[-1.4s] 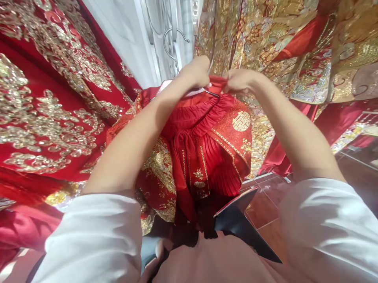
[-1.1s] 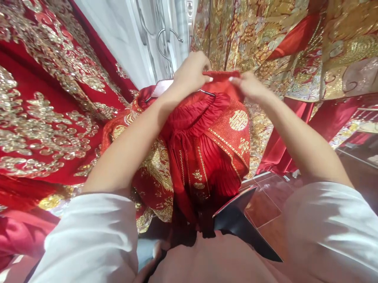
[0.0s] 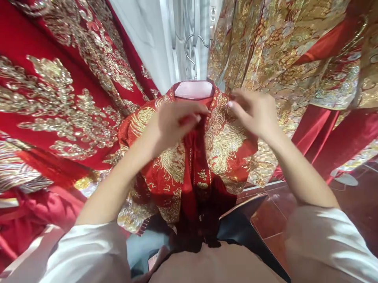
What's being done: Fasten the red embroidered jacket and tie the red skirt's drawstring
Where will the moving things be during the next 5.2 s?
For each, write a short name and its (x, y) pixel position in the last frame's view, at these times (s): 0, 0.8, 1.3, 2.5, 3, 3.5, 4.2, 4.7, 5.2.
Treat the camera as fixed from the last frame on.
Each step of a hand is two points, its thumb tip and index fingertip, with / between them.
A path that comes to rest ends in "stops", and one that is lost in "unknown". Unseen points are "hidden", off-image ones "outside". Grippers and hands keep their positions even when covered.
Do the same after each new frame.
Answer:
red gold-embroidered jacket: (192, 153) (192, 144) (192, 143) (193, 147) (195, 150) (197, 145) (202, 136) (198, 138) (198, 139)
left hand: (195, 120)/(201, 118) (171, 70)/(161, 94) (161, 116)/(161, 110) (201, 174)/(205, 173) (177, 192)/(178, 188) (191, 188)/(189, 188) (181, 205)/(180, 203) (192, 212)/(188, 210) (196, 208)/(194, 202)
right hand: (227, 105)/(228, 96) (210, 87)/(231, 95) unknown

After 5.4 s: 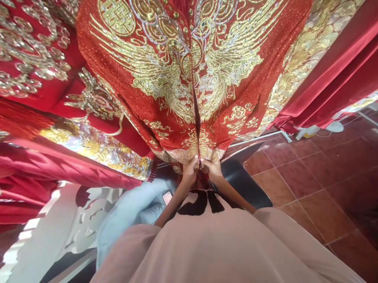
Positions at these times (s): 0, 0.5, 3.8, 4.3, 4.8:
red gold-embroidered jacket: (194, 79) (194, 78) (192, 96) (194, 93) (189, 87)
left hand: (198, 156)/(194, 151) (200, 158)/(196, 153) (197, 153)/(196, 151) (107, 40)/(97, 10) outside/(105, 30)

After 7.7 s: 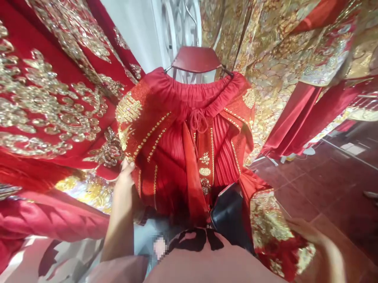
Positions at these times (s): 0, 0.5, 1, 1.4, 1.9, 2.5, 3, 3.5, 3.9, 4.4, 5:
left hand: (136, 155)/(142, 153) (186, 127)/(183, 124) (184, 151)/(185, 152) (180, 175)/(181, 174) (194, 191)/(191, 200) (194, 121)/(192, 127) (188, 141)/(186, 149) (195, 120)/(191, 134) (193, 119)/(195, 120) (189, 120)/(190, 119) (193, 122)/(193, 122)

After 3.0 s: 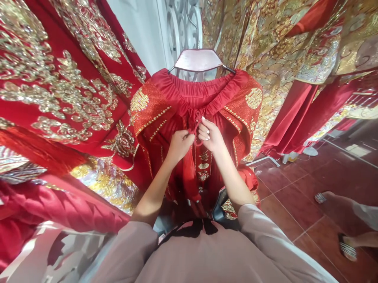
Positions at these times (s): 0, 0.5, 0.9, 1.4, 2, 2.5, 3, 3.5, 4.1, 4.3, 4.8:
left hand: (191, 137)/(189, 144) (197, 116)/(194, 129) (196, 116)/(197, 116) (192, 117)/(193, 116) (195, 119)/(196, 119) (195, 120)/(197, 120) (192, 118)/(195, 123) (195, 122)/(193, 127) (189, 145)/(186, 138) (189, 137)/(189, 132) (187, 139)/(184, 141)
right hand: (199, 118)/(203, 126) (199, 128)/(198, 138) (197, 119)/(200, 118) (190, 134)/(193, 143) (193, 130)/(193, 136) (198, 127)/(199, 134) (199, 145)/(206, 151) (196, 114)/(198, 116) (230, 186)/(230, 187) (200, 159)/(196, 156) (192, 138)/(193, 141)

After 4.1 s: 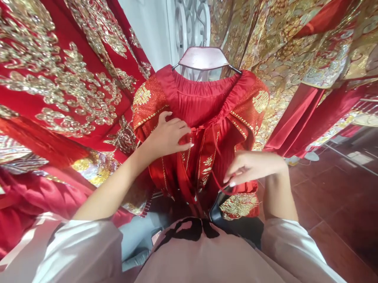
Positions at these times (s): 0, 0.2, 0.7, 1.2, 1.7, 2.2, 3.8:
red pleated drawstring skirt: (200, 138) (200, 140) (200, 141) (200, 137) (199, 144) (196, 139) (200, 151)
left hand: (191, 143)/(189, 136) (192, 135)/(191, 130) (189, 137)/(186, 139) (180, 130)/(179, 134) (173, 99)/(165, 90) (120, 68)/(119, 81) (140, 33)/(133, 3)
right hand: (230, 186)/(230, 188) (201, 158)/(198, 154) (195, 136)/(195, 140) (196, 166)/(195, 173) (233, 103)/(234, 98) (263, 84)/(270, 81) unknown

